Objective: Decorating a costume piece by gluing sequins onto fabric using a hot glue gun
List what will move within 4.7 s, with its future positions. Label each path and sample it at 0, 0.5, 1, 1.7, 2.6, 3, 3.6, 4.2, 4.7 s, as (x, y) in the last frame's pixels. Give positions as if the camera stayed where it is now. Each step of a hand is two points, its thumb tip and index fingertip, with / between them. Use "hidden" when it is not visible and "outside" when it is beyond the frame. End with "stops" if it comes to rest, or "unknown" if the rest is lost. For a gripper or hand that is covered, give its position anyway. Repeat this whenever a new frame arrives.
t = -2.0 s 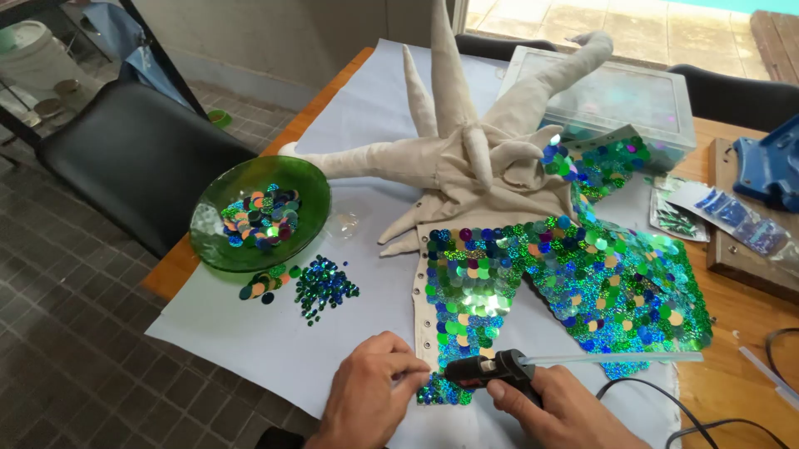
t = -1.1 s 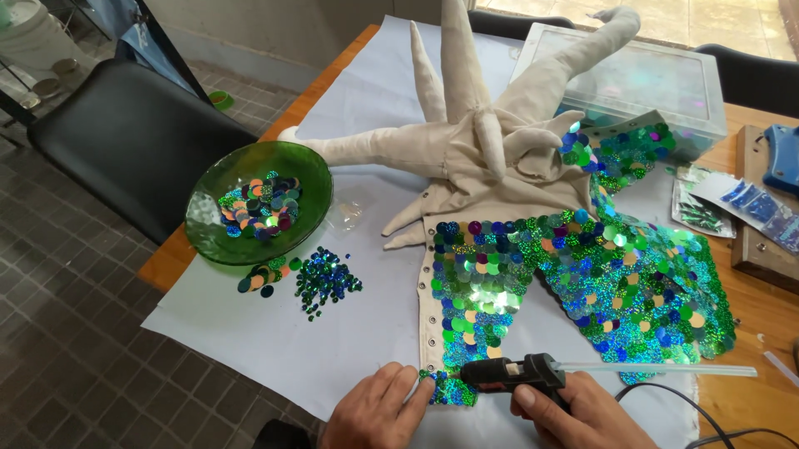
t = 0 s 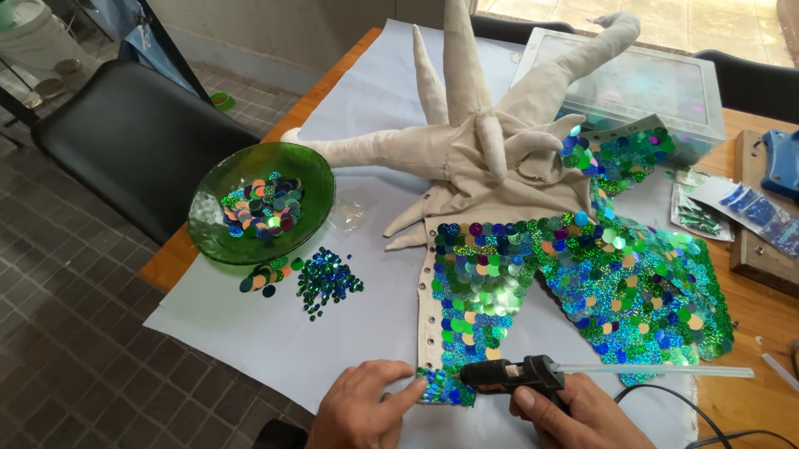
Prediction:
left hand: (399, 392)/(422, 381) (391, 410)/(392, 407) (406, 399)/(409, 408) (418, 392)/(429, 372) (427, 398)/(422, 384) (432, 386)/(429, 383) (402, 361)/(389, 377) (403, 377)/(416, 387) (388, 384)/(402, 388)
right hand: (515, 389)/(512, 419) (515, 388)/(511, 414) (514, 389)/(510, 417) (513, 391)/(498, 411) (513, 394)/(493, 409) (512, 395)/(502, 416) (513, 394)/(491, 410) (511, 396)/(499, 417) (513, 393)/(507, 418)

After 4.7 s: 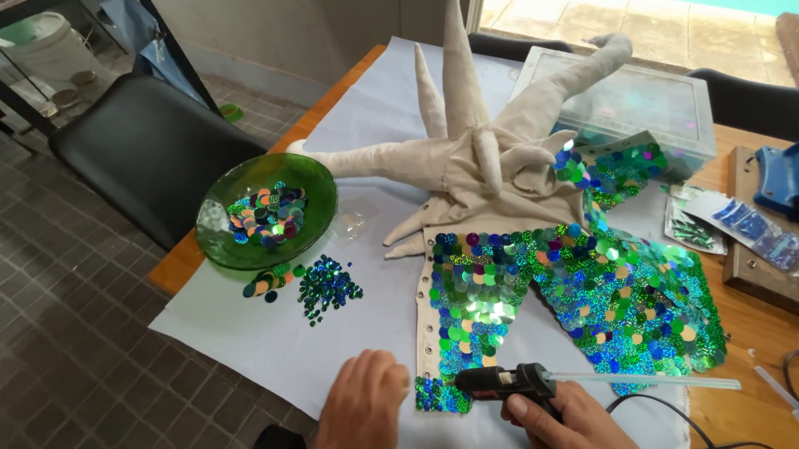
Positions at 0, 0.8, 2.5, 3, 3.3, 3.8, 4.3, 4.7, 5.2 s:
black hot glue gun: (512, 382) (514, 376) hidden hidden hidden (509, 379) (484, 369) (481, 367) (477, 366)
left hand: (385, 386)/(399, 390) (344, 367)/(340, 356) (313, 323)/(315, 321) (317, 336)/(319, 311) (325, 335)/(329, 322) (355, 395)/(362, 386) (386, 389)/(374, 395) (427, 375)/(417, 375) (423, 369)/(422, 369)

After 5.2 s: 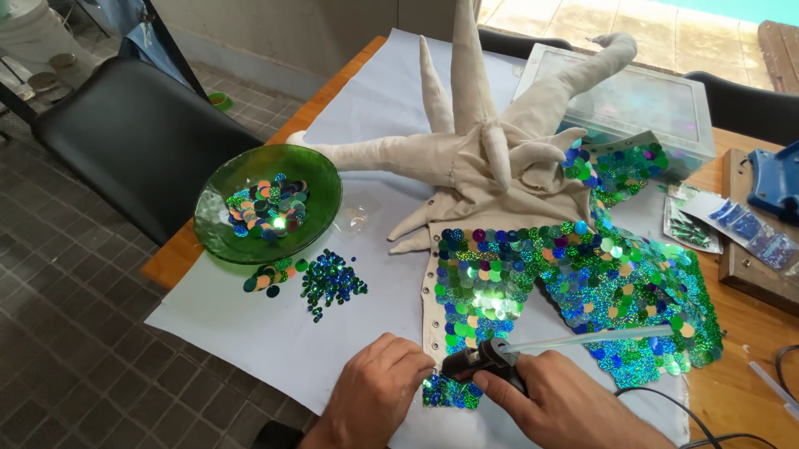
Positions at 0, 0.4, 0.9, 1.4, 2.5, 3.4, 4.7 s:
black hot glue gun: (484, 362) (488, 362) (502, 358) (510, 363) (515, 354) (516, 354) (494, 359)
left hand: (430, 365)/(430, 365) (436, 364)/(436, 366) (440, 366)/(440, 367) (430, 381)/(434, 364) (409, 379)/(427, 354) (331, 262)/(340, 269) (397, 409)/(392, 414)
right hand: (471, 376)/(527, 404) (476, 378)/(525, 410) (492, 375)/(528, 404) (510, 376)/(514, 414) (515, 366)/(513, 405) (516, 363)/(509, 406) (482, 373)/(529, 403)

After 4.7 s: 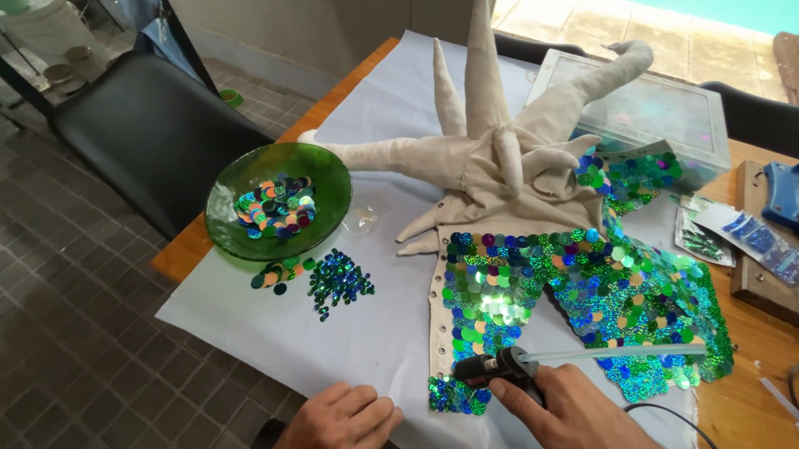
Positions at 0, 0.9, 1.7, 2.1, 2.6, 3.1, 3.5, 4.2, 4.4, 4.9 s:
black hot glue gun: (498, 367) (520, 372) (521, 370) (522, 368) stops
left hand: (400, 414)/(394, 420) (453, 376)/(450, 372) (436, 390)/(449, 376) (447, 397)/(450, 383) (438, 404)/(442, 380) (452, 429)/(444, 385) (457, 444)/(464, 413) (287, 300)/(287, 299) (250, 266)/(240, 273) (340, 290)/(344, 282)
right hand: (486, 381)/(533, 413) (513, 385)/(526, 421) (515, 383)/(526, 421) (517, 378)/(529, 418) (517, 379)/(530, 415) (516, 378)/(526, 414) (516, 381)/(529, 415) (522, 375)/(518, 406) stops

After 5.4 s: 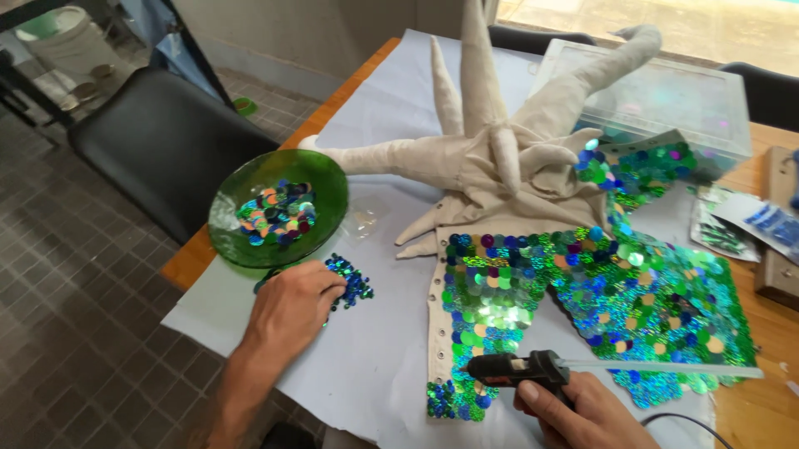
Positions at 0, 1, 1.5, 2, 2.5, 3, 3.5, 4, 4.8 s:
black hot glue gun: (523, 369) (493, 366) (487, 369) (491, 369) (486, 379) (512, 371) (522, 371) stops
left hand: (341, 288)/(342, 286) (438, 380)/(437, 377) (437, 372)/(436, 374) (437, 369)/(436, 366) (438, 370)/(438, 373) (443, 373)/(441, 373) (441, 389)/(445, 378) (438, 394)/(446, 380) (419, 396)/(430, 386)
right hand: (519, 384)/(520, 414) (480, 382)/(540, 412) (473, 383)/(536, 413) (479, 387)/(523, 412) (480, 403)/(515, 403) (506, 383)/(521, 424) (518, 385)/(529, 422) stops

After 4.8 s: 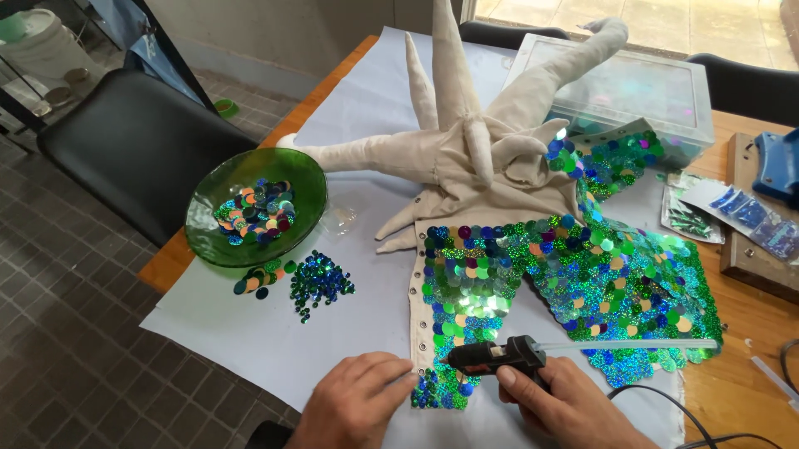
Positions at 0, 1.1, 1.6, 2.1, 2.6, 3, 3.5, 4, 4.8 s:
black hot glue gun: (502, 357) (504, 356) (489, 361) (482, 359) (474, 356) (474, 357) (475, 357) (484, 354) (497, 359)
left hand: (401, 388)/(412, 378) (355, 294)/(359, 288) (429, 363)/(424, 360) (415, 361)/(417, 356) (409, 372)/(402, 365) (406, 371)/(408, 362) (410, 367)/(414, 358) (424, 364)/(421, 360) (435, 365)/(431, 358)
right hand: (499, 372)/(511, 410) (502, 371)/(509, 407) (479, 379)/(516, 404) (472, 372)/(509, 407) (464, 366)/(507, 409) (462, 370)/(526, 404) (464, 370)/(530, 404) (479, 361)/(505, 408) (494, 371)/(510, 410)

